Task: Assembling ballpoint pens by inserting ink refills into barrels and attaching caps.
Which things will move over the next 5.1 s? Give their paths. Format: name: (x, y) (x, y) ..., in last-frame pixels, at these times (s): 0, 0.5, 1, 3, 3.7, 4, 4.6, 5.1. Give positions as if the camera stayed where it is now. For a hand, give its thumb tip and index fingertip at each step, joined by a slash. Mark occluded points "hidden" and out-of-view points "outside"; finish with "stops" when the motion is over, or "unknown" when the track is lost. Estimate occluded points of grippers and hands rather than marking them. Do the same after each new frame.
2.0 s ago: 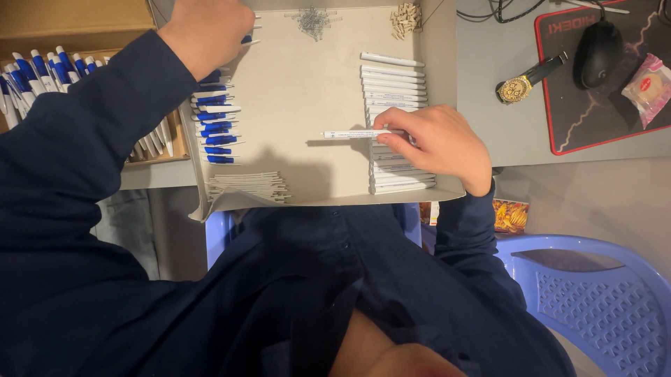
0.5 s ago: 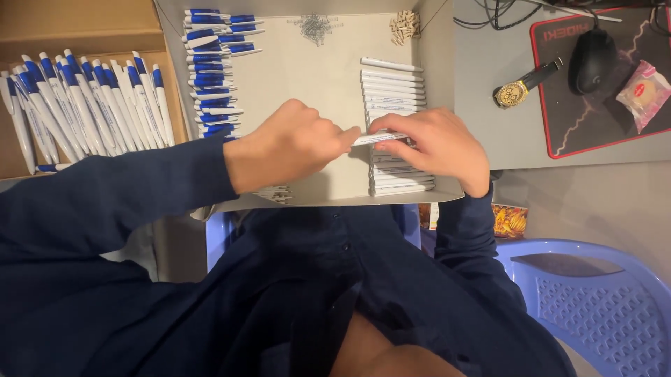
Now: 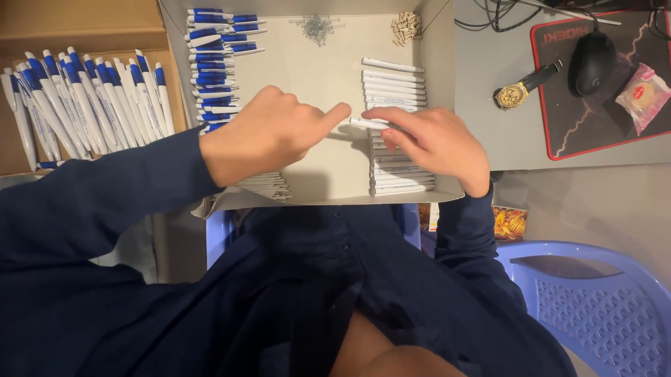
white pen barrel: (374, 124) (379, 114) (378, 113) (377, 125) (374, 130) (387, 115) (392, 81) (387, 88)
thin white ink refill: (345, 123) (334, 110) (327, 108) hidden (253, 163) (251, 167) (245, 167) (245, 167)
left hand: (296, 127)/(345, 105) (277, 121)/(314, 100) (267, 119)/(296, 102) unknown
right hand: (385, 129)/(364, 116) (400, 121)/(370, 107) (404, 120)/(372, 105) (389, 130)/(371, 117) (387, 127)/(372, 128) (398, 114)/(380, 114) (404, 84)/(399, 79) (395, 100)/(400, 101)

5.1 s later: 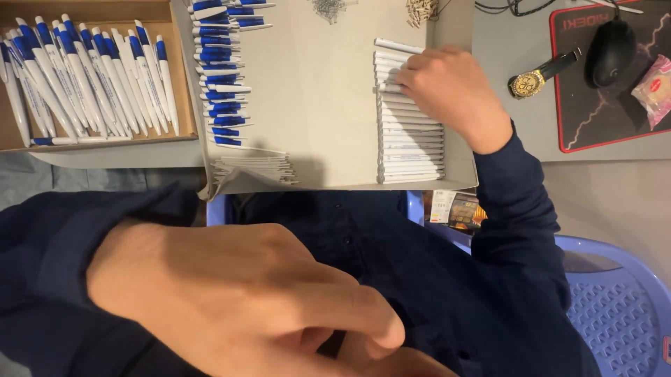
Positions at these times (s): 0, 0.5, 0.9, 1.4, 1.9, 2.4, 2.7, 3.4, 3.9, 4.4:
blue and white ballpoint pen: (167, 82) (167, 82) (167, 82) (167, 82) (167, 82) (167, 82) (171, 83) (155, 43) (253, 44) (341, 86)
left hand: (352, 373)/(367, 352) (342, 374)/(330, 360) (339, 363)/(346, 356) (145, 26)/(123, 39) (172, 80)/(145, 83) (175, 88)/(157, 105) (165, 86)/(162, 101) (137, 24)/(125, 36) (261, 72)/(260, 51) (325, 109)/(334, 93)
right hand: (406, 86)/(411, 88) (416, 79)/(417, 95) (410, 79)/(406, 83) (396, 71)/(388, 42) (398, 75)/(383, 52) (397, 76)/(379, 53) (392, 83)/(374, 62) (391, 87)/(373, 84) (376, 93)/(363, 71) (380, 103)/(372, 111)

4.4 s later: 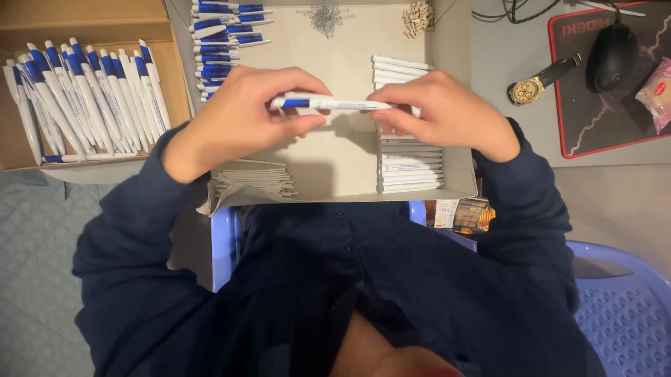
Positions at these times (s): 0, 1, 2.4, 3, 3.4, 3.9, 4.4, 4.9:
blue and white ballpoint pen: (330, 104) (337, 137) (339, 136) (342, 134) (345, 133) (355, 135) (349, 142) (350, 141)
left hand: (321, 121)/(330, 105) (303, 149)/(311, 137) (306, 146)/(314, 140) (304, 142)/(319, 127) (303, 141)/(320, 128) (310, 155)/(323, 132) (309, 152)/(321, 141) (308, 152)/(320, 140)
right hand: (376, 113)/(369, 121) (391, 126)/(403, 145) (391, 126)/(405, 142) (388, 128)/(392, 138) (390, 130)/(389, 135) (399, 133)/(398, 127) (391, 130)/(399, 148) (392, 132)/(396, 140)

